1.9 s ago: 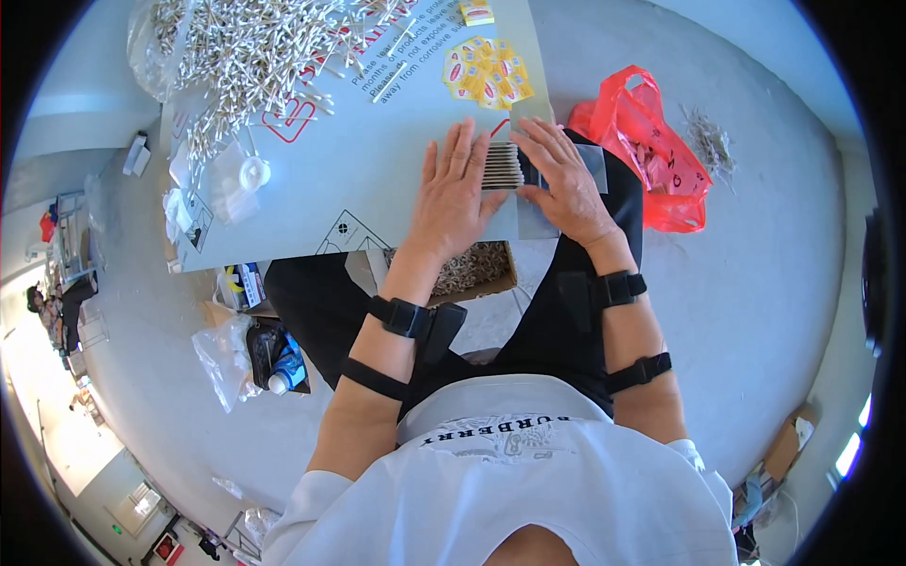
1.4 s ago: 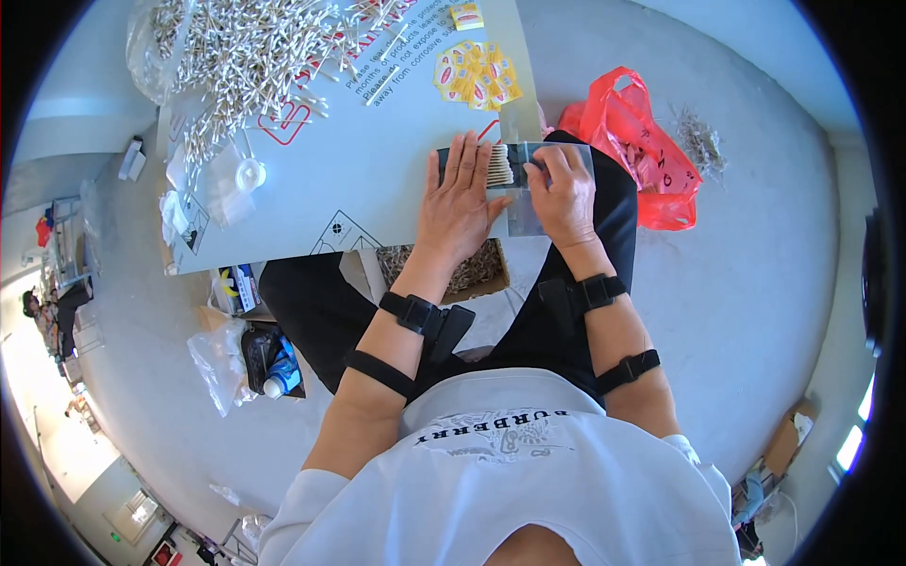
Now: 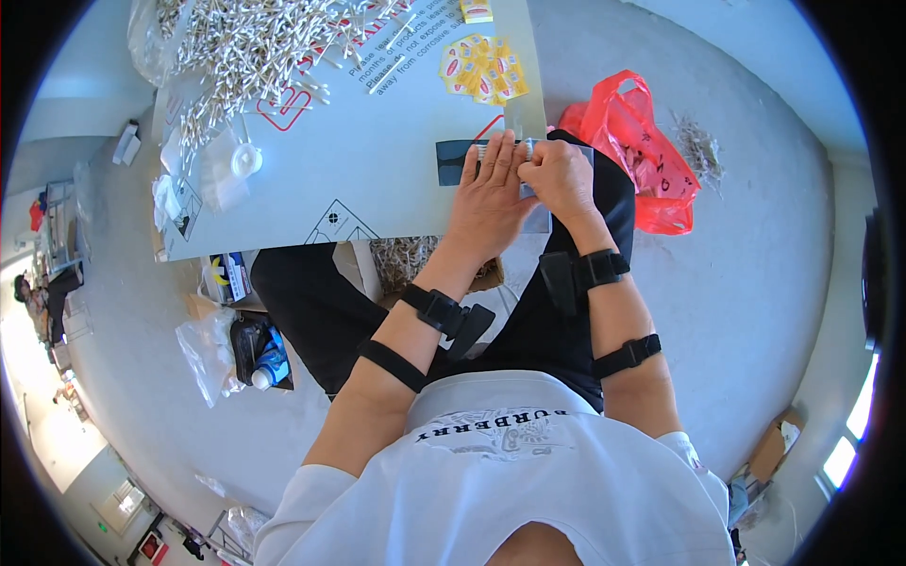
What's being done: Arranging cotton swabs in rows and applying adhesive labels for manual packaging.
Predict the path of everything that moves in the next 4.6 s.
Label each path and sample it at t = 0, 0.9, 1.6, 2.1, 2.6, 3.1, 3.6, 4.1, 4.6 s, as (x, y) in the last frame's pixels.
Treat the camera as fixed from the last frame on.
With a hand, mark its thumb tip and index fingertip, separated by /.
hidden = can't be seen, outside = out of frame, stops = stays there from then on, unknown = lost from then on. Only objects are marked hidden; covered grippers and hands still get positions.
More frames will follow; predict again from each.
row of cotton swabs: (507, 157) (516, 164) (528, 164) (529, 165) (517, 169) (513, 164) (517, 165) stops
yellow label: hidden hidden hidden hidden (444, 75) (427, 80) (504, 163) (515, 168) (523, 163)
left hand: (537, 196)/(522, 143) (493, 147)/(467, 110) (523, 141)/(505, 103) (527, 153)/(523, 113) (447, 85)/(434, 67) (427, 78)/(418, 77) (494, 164)/(488, 163) (500, 161)/(495, 164) (507, 159)/(497, 134)
right hand: (528, 167)/(535, 169) (579, 171)/(574, 174) (545, 153)/(545, 154) (540, 168)/(541, 158) (542, 167)/(543, 161) (540, 161)/(540, 157) (538, 161)/(540, 155) (542, 159)/(541, 156) (545, 157)/(541, 154)

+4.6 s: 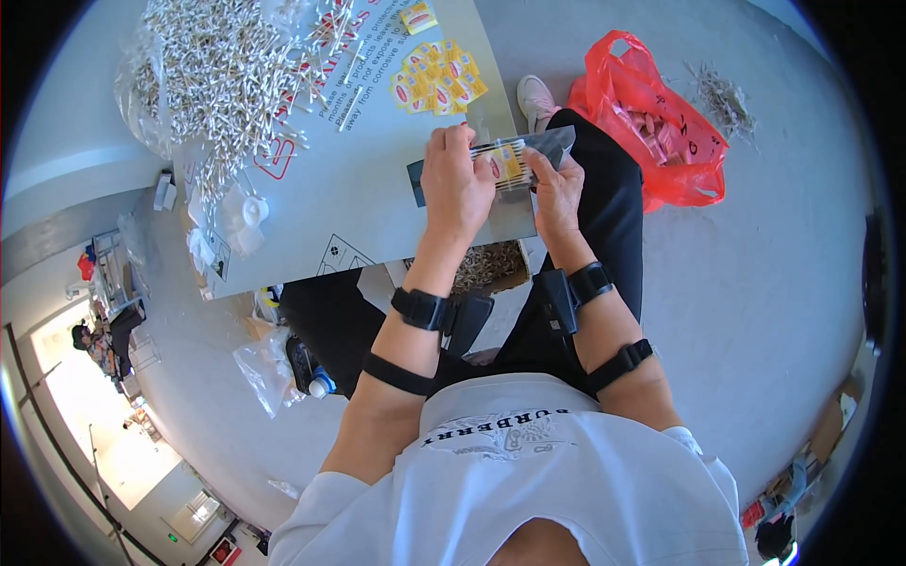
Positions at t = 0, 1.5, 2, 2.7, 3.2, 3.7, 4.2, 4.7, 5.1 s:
row of cotton swabs: (505, 164) (498, 166) (504, 164) (500, 165) (506, 164) (509, 164) (510, 162) (516, 161) (525, 166)
left hand: (487, 162)/(472, 138) (515, 205)/(457, 157) (510, 195)/(457, 146) (520, 202)/(471, 146) (527, 210)/(494, 150) (529, 210)/(500, 153) (526, 210)/(498, 153) (521, 179)/(518, 151) (521, 164)/(521, 157)
right hand: (527, 151)/(525, 148) (534, 157)/(536, 167) (546, 149)/(540, 161) (534, 155)/(532, 152) (548, 158)/(546, 161) (547, 154)/(550, 157) (542, 150)/(546, 150) (541, 154)/(548, 156) (538, 158)/(544, 157)

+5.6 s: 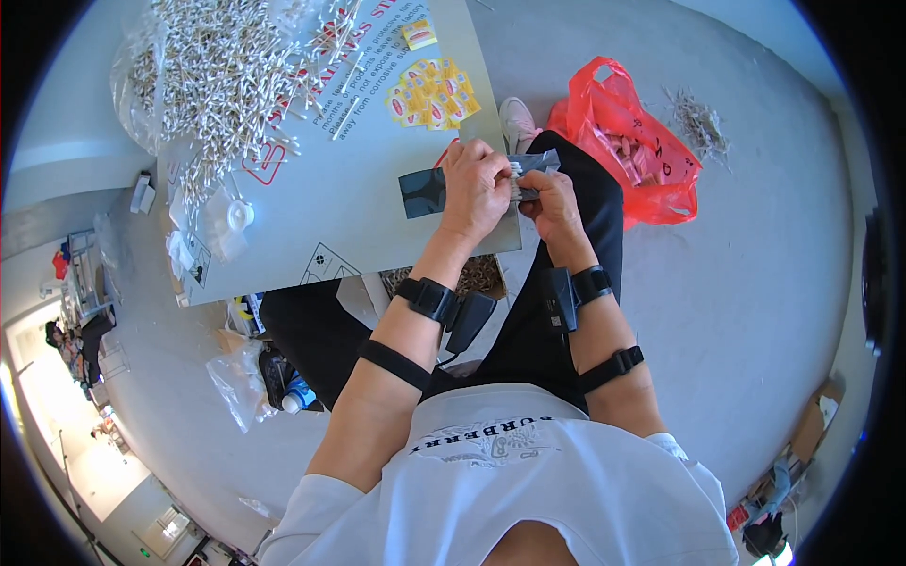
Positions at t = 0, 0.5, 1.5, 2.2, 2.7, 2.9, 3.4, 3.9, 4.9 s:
row of cotton swabs: (514, 183) (493, 181) (496, 179) (489, 177) stops
small clear plastic bag: (531, 171) (528, 172) (528, 172) (503, 173) stops
left hand: (500, 179)/(505, 173) (497, 215)/(452, 169) unknown
right hand: (521, 175)/(524, 174) (522, 169)/(523, 167) (522, 181)/(525, 179) (505, 247)/(511, 255) (408, 182)/(398, 159) (400, 186)/(388, 165) (396, 186)/(389, 168) (382, 183)/(374, 148) (391, 192)/(385, 156)

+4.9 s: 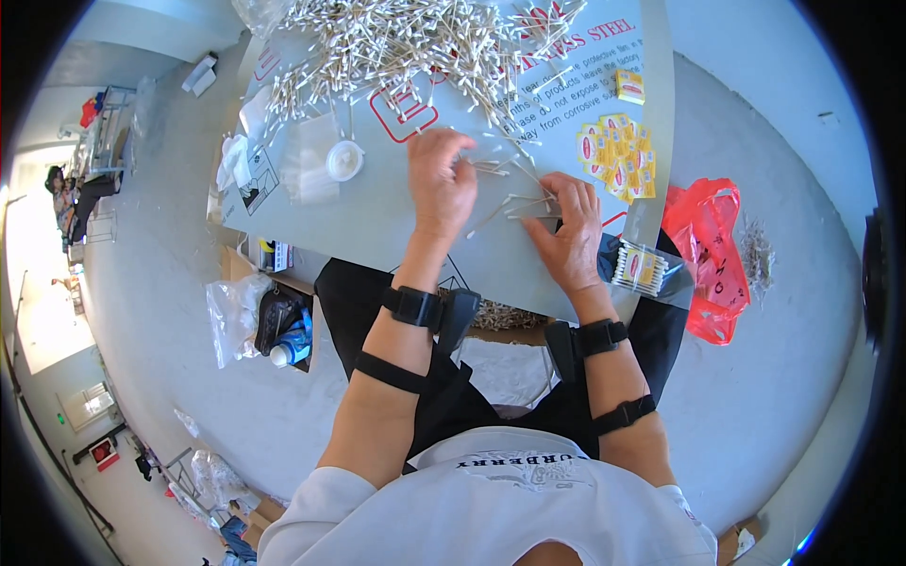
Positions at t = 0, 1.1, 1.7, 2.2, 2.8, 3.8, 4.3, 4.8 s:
small bunch of cotton swabs: (512, 207) (514, 201) (500, 193) stops
left hand: (465, 158)/(473, 147) (487, 162)/(486, 149) (447, 106)/(466, 74) (426, 143)/(437, 119) (443, 108)/(462, 77) (484, 115)/(478, 107) (455, 148)/(447, 138) (456, 216)/(445, 205)
right hand: (530, 221)/(545, 186) (533, 195)/(536, 186) (491, 141)/(485, 109) (539, 169)/(539, 150) (510, 106)/(522, 102) (539, 139)/(533, 135) (530, 99)/(538, 104) (519, 300)/(520, 296)

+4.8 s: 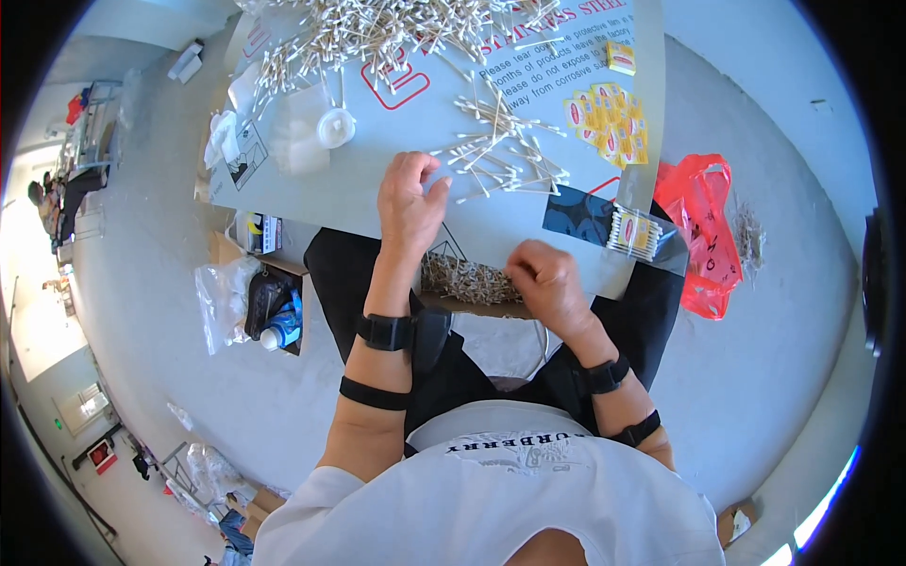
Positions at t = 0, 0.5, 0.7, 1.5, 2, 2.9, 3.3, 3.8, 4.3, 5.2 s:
small bunch of cotton swabs: (507, 167) (514, 175) (514, 178) (534, 211) (546, 219) (545, 219) (544, 218) (545, 217) (540, 215) (536, 218)
left hand: (449, 182)/(437, 171) (480, 190)/(476, 185) (477, 181)/(476, 176) (513, 216)/(516, 212) (523, 220)/(524, 207) (523, 220)/(523, 207) (524, 222)/(525, 191) (527, 223)/(527, 194) (517, 217)/(517, 198) (484, 173)/(486, 169)
right hand: (514, 266)/(516, 263) (543, 198)/(542, 179) (539, 206)/(539, 192) (562, 171)/(564, 163) (558, 201)/(562, 192) (558, 192)/(566, 187) (554, 204)/(560, 193) (562, 184)/(574, 188) (540, 217)/(549, 202) (540, 223)/(543, 206)

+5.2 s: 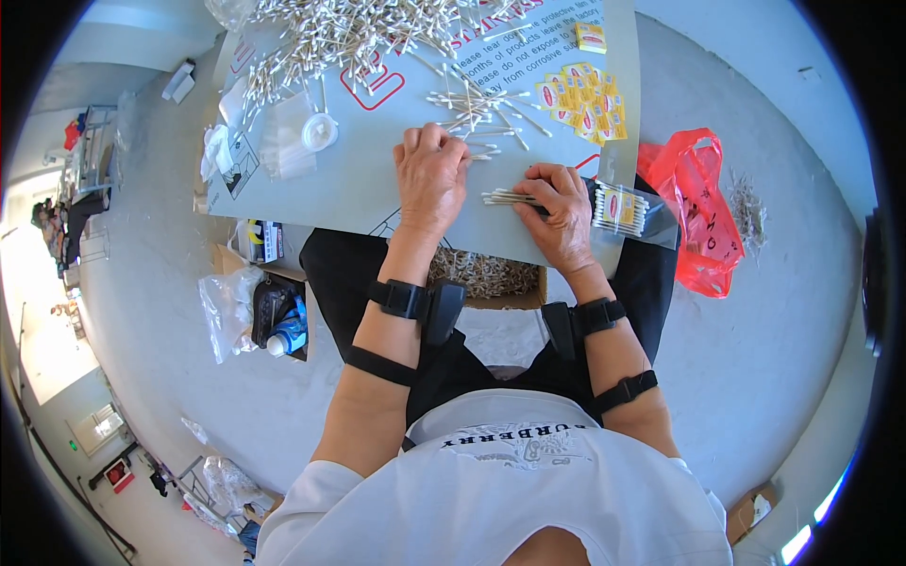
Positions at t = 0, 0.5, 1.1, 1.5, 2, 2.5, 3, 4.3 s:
left hand: (464, 164)/(464, 159) (497, 176)/(497, 171) (480, 170)/(483, 155) (482, 190)/(486, 180) (496, 211)/(499, 201) (497, 208)/(500, 197) (475, 174)/(474, 160) (498, 182)/(494, 178)

